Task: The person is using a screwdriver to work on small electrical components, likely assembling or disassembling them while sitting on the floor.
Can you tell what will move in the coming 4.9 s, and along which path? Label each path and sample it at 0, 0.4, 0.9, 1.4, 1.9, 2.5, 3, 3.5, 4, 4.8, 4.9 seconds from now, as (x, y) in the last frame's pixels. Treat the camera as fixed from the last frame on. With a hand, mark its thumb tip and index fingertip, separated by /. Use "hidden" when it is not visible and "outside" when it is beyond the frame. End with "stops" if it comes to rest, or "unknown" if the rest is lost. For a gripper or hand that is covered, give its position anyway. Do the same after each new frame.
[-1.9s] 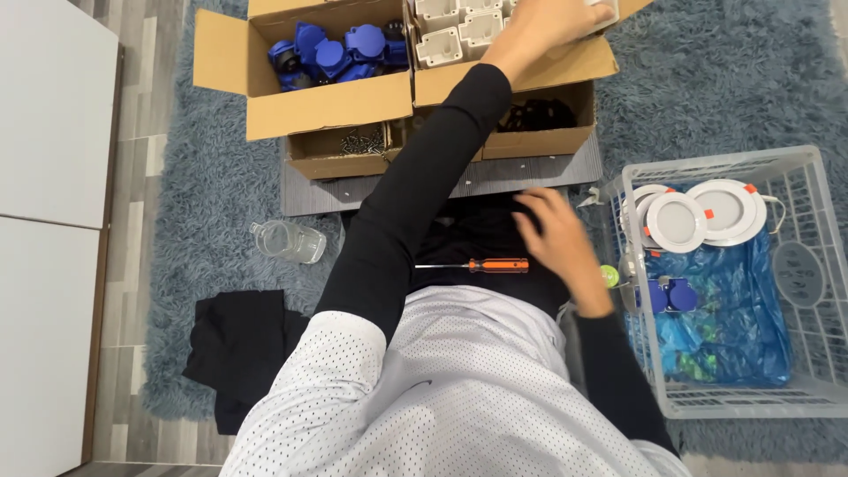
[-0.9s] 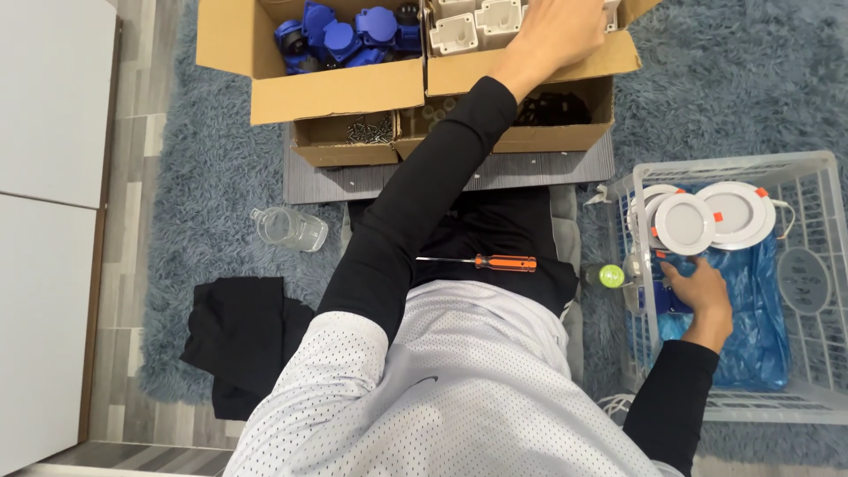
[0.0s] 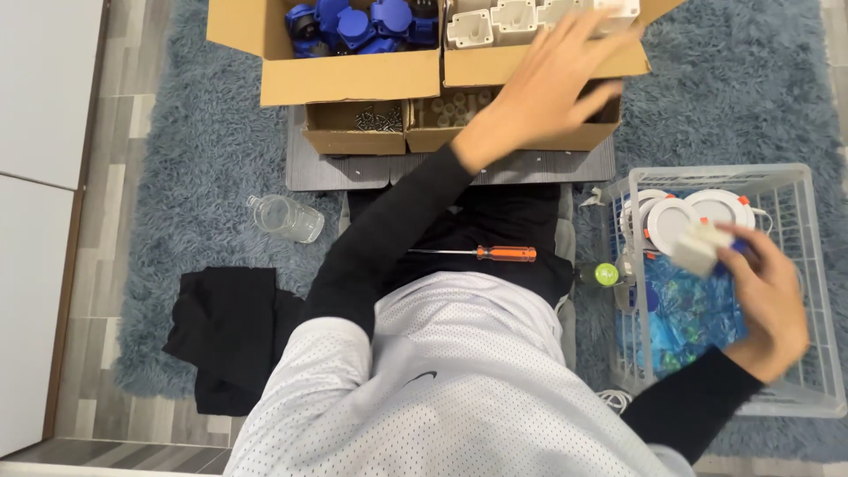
white and blue socket assembly: (706, 249) (476, 216) (456, 217) (455, 218) (428, 213) (431, 199) stops
left hand: (613, 88)/(634, 34) (480, 214)/(488, 178) (453, 197)/(463, 175) (451, 196)/(458, 181) (427, 203)/(436, 184) (435, 190)/(439, 169) (445, 193)/(426, 184) (437, 177)/(437, 171) (453, 180)/(445, 170) (454, 199)/(450, 179) (453, 199)/(450, 180)
right hand: (718, 256)/(718, 228) (495, 206)/(492, 179) (452, 220)/(467, 173) (450, 218)/(464, 178) (432, 219)/(439, 176) (436, 205)/(448, 170) (434, 204)/(448, 168) (434, 206)/(447, 168) (438, 205)/(449, 168) (483, 206)/(489, 182) (494, 202)/(497, 181)

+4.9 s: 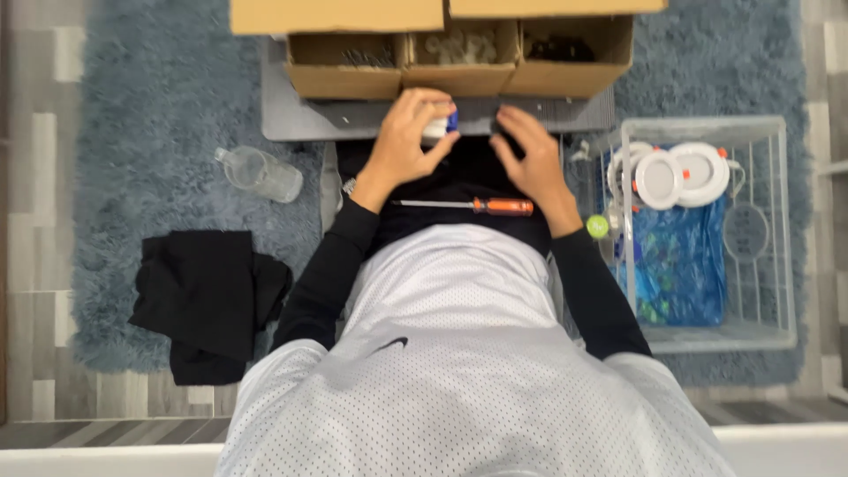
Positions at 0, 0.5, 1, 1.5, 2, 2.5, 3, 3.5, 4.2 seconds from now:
orange-handled screwdriver: (470, 205) (470, 205) (503, 191) (530, 160) stops
left hand: (456, 134)/(453, 111) (450, 143)/(452, 116) (448, 148)/(451, 120) (447, 146)/(452, 117) (449, 143)/(450, 115) (450, 143)/(451, 116) (449, 142)/(450, 117) (445, 146)/(449, 113) (442, 148)/(449, 106)
right hand: (495, 140)/(499, 117) (508, 197)/(510, 180) (536, 204)/(538, 189) (570, 171)/(571, 161) (574, 161)/(568, 157) (580, 151)/(564, 161) (562, 171)/(562, 155) (560, 171)/(570, 150) (582, 150)/(569, 142)

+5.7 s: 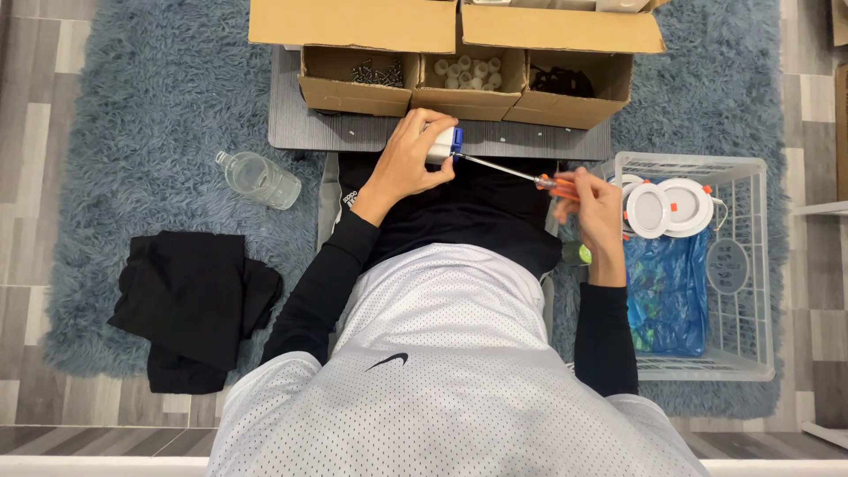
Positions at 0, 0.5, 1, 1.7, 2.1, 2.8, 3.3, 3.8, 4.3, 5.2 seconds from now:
orange-handled screwdriver: (527, 176) (531, 176) (532, 177) (542, 176) (540, 177) (544, 172) (551, 161) (549, 156) (542, 166) (531, 176)
left hand: (451, 160)/(457, 125) (452, 159)/(457, 124) (453, 159)/(458, 123) (454, 156)/(459, 122) (455, 153)/(459, 119) (460, 146)/(465, 124) (395, 64)/(394, 65) (453, 158)/(453, 111) (448, 163)/(459, 134) (456, 154)/(451, 149)
right hand: (582, 173)/(563, 172) (582, 171)/(569, 170) (577, 175)/(572, 170) (578, 183)/(579, 174) (583, 175)/(572, 170) (586, 184)/(586, 174) (594, 184)/(597, 173) (594, 177)/(593, 163) (599, 173)/(591, 166) (576, 175)/(567, 175)

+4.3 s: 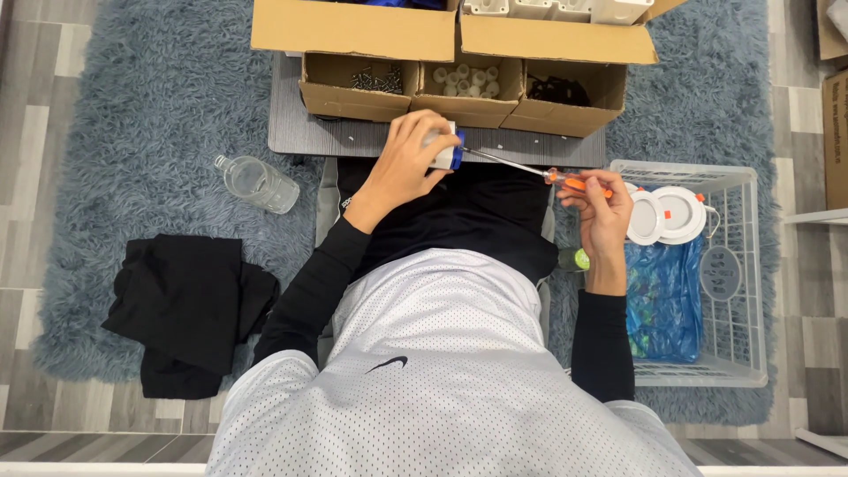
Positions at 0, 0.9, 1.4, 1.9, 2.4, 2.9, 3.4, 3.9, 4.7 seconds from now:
left hand: (448, 168)/(459, 140) (456, 160)/(451, 155) stops
right hand: (596, 180)/(589, 172) (573, 182)/(565, 181) (564, 184)/(559, 171) (558, 192)/(566, 167) (566, 189)/(570, 171) (568, 188)/(571, 174) (566, 187)/(569, 172) (563, 188)/(565, 175) (572, 184)/(568, 176)

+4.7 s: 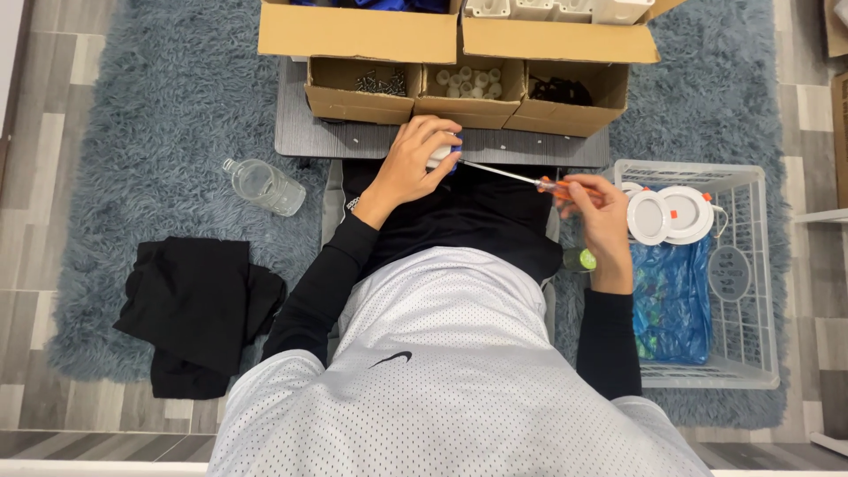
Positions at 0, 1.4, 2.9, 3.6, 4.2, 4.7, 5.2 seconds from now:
orange-handled screwdriver: (534, 182) (537, 186) (548, 165) (542, 179) (538, 178) stops
left hand: (459, 156)/(458, 147) (454, 164)/(458, 147) (459, 163)/(452, 124) (460, 167)/(462, 146) stops
right hand: (574, 184)/(570, 178) (576, 185)/(568, 182) (596, 183)/(593, 168) (595, 183)/(588, 174) (590, 183)/(583, 174) (588, 180)/(578, 174) (564, 193)/(567, 184)

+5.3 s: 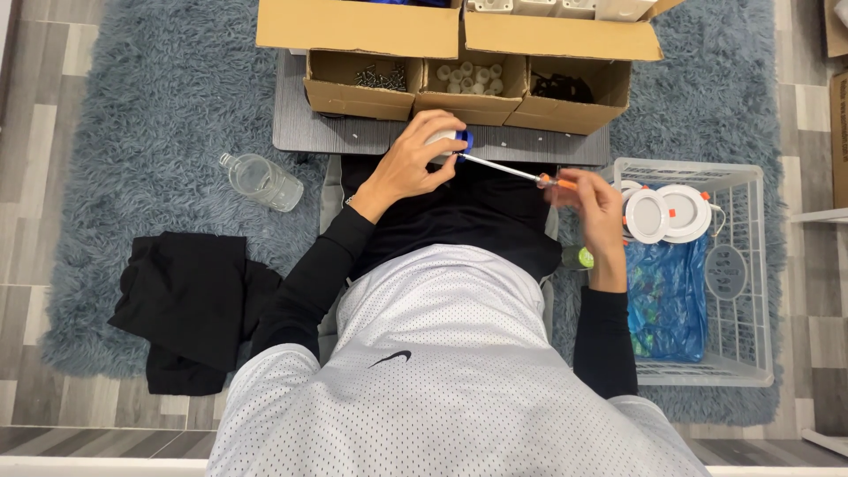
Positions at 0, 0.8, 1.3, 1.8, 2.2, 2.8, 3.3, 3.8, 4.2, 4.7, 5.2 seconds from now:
left hand: (458, 154)/(464, 147) (453, 157)/(461, 150) (465, 154)/(464, 144) (431, 108)/(428, 114) (419, 101)/(400, 107) (450, 163)/(459, 132) (461, 163)/(460, 149) (458, 158)/(459, 148) stops
right hand: (575, 180)/(563, 174) (572, 180)/(569, 173) (587, 185)/(581, 179) (592, 186)/(587, 178) (582, 192)/(582, 182) (594, 183)/(591, 178) (585, 180)/(583, 174) (581, 175)/(567, 185) (561, 191)/(561, 174) (565, 180)/(556, 173) (566, 182)/(555, 180)

